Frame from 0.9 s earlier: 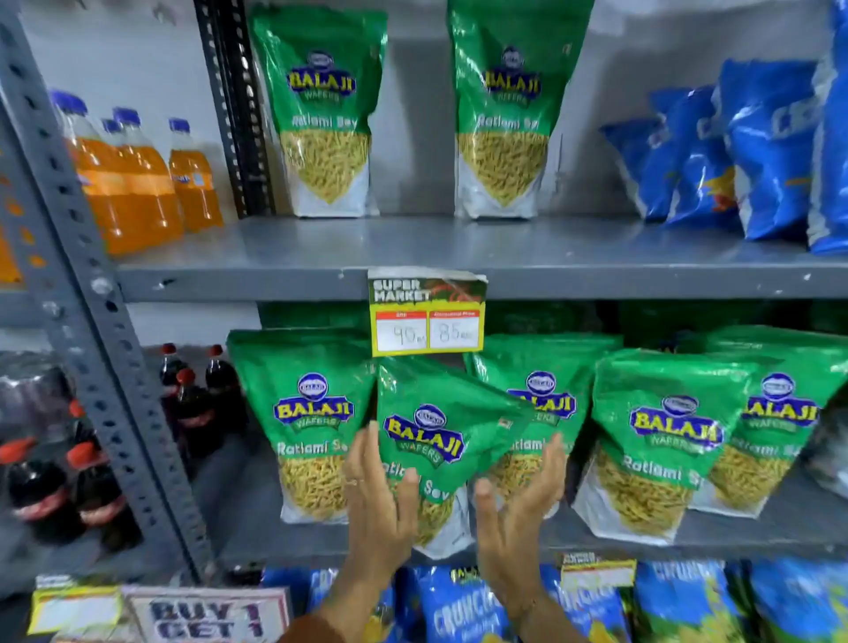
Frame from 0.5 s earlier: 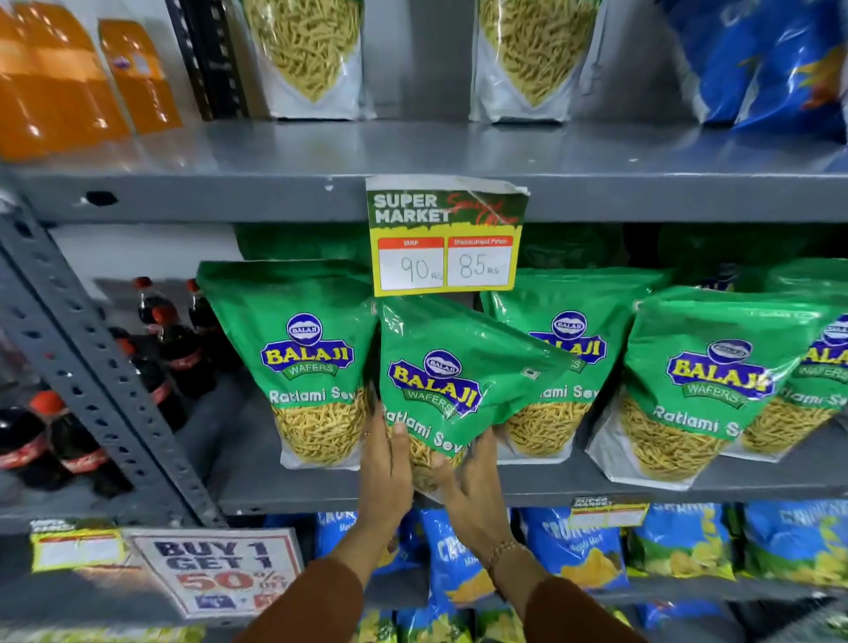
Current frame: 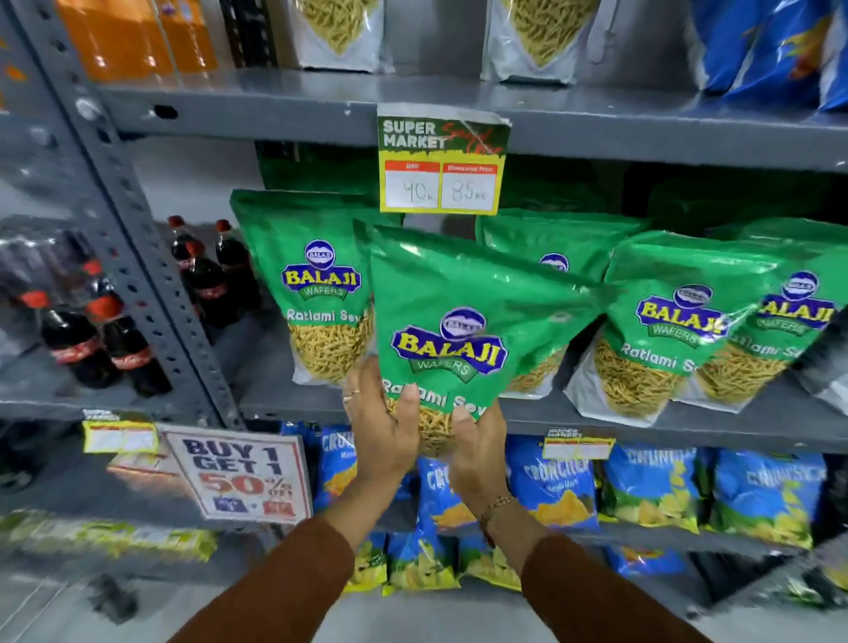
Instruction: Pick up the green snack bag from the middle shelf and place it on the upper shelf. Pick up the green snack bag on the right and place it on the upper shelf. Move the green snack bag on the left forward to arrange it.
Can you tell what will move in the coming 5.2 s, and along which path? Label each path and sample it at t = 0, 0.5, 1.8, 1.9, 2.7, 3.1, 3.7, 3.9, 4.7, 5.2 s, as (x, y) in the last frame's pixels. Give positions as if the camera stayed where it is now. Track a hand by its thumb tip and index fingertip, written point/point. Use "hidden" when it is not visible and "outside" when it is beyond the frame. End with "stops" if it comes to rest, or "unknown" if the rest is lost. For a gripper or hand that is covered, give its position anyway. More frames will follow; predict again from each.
green Balaji snack bag: (448, 351) outside outside stops
green Balaji snack bag: (673, 329) (673, 329) (673, 329) (673, 329) (701, 326) outside outside outside (598, 35) (598, 35)
left hand: (412, 378)/(372, 341) outside (559, 364)/(549, 330) (603, 379)/(578, 341) (698, 378)/(622, 340) outside outside outside (299, 315)/(293, 303) (300, 326)/(272, 302)
right hand: (455, 392)/(451, 372) outside (611, 359)/(674, 342) (643, 368)/(697, 358) (716, 399)/(713, 358) outside outside outside (324, 325)/(355, 294) (354, 337)/(402, 300)

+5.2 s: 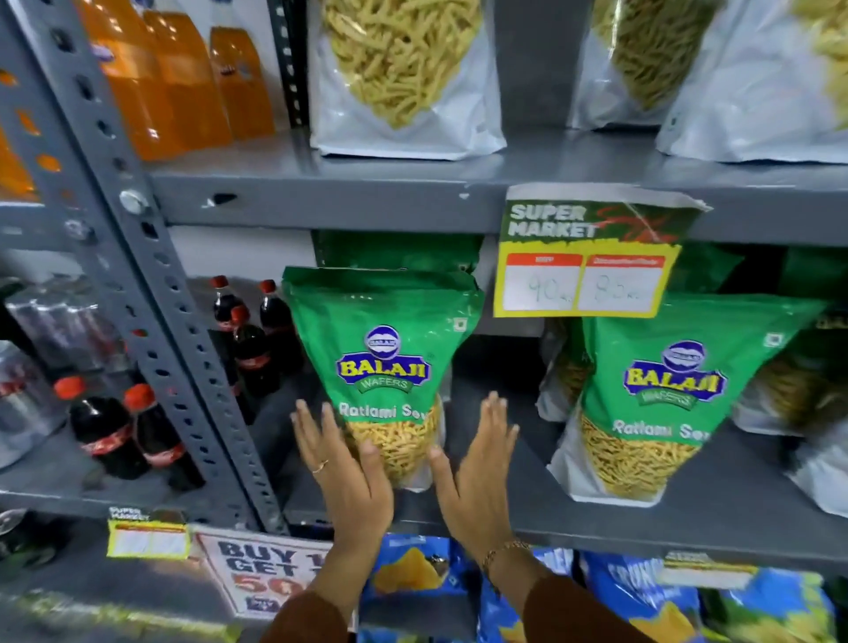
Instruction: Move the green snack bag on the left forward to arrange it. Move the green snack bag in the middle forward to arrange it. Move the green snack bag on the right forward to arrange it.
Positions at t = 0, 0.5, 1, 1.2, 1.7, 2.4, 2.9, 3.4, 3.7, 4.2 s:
green Balaji snack bag: (666, 400) (652, 394) (646, 401) (648, 401) (625, 406) stops
green Balaji snack bag: (824, 464) (824, 464) (824, 464) (824, 464) (824, 464) outside outside outside stops
left hand: (362, 430)/(327, 395) (598, 431)/(581, 402) (631, 439)/(582, 410) (632, 447)/(575, 410) outside/(839, 448) outside outside outside outside outside
right hand: (427, 443)/(481, 391) (690, 439)/(721, 403) (687, 451)/(676, 407) (708, 461)/(698, 407) outside outside outside outside outside outside

